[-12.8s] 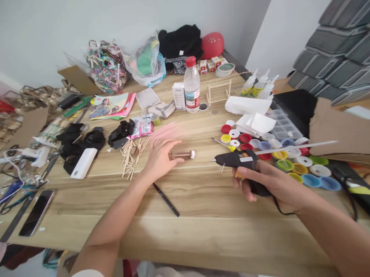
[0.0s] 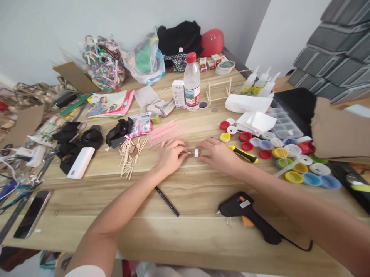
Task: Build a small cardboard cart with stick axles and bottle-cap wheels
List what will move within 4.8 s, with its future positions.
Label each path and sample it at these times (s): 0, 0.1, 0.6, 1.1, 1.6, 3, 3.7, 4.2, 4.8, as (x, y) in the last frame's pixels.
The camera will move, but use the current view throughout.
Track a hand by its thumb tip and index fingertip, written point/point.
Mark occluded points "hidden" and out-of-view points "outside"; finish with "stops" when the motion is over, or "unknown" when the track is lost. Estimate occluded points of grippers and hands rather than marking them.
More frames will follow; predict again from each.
cardboard cart frame with axle and wheel: (189, 153) (189, 153) (188, 153) (183, 157) (180, 159) (178, 163) (180, 162) stops
left hand: (186, 153)/(187, 154) (187, 153)/(187, 154) (184, 152)/(186, 153) (179, 154)/(181, 157) (176, 156)/(178, 159) (175, 159)/(176, 163) (172, 157)/(174, 163) (174, 158)/(177, 164) (174, 159)/(178, 163)
right hand: (198, 155)/(193, 150) (197, 156)/(192, 150) (195, 154)/(190, 151) (190, 159)/(184, 156) (188, 161)/(181, 157) (188, 165)/(183, 160) (186, 169)/(181, 153) (179, 168)/(172, 158) (178, 167)/(173, 160)

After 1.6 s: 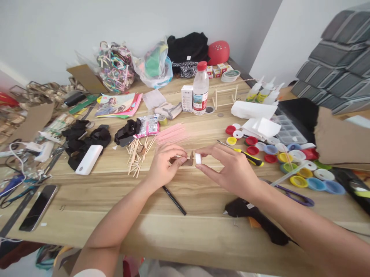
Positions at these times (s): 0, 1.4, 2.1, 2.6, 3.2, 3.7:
right hand: (198, 160)/(192, 157) (199, 164)/(195, 159) (196, 168)/(193, 152) (189, 167)/(183, 157) stops

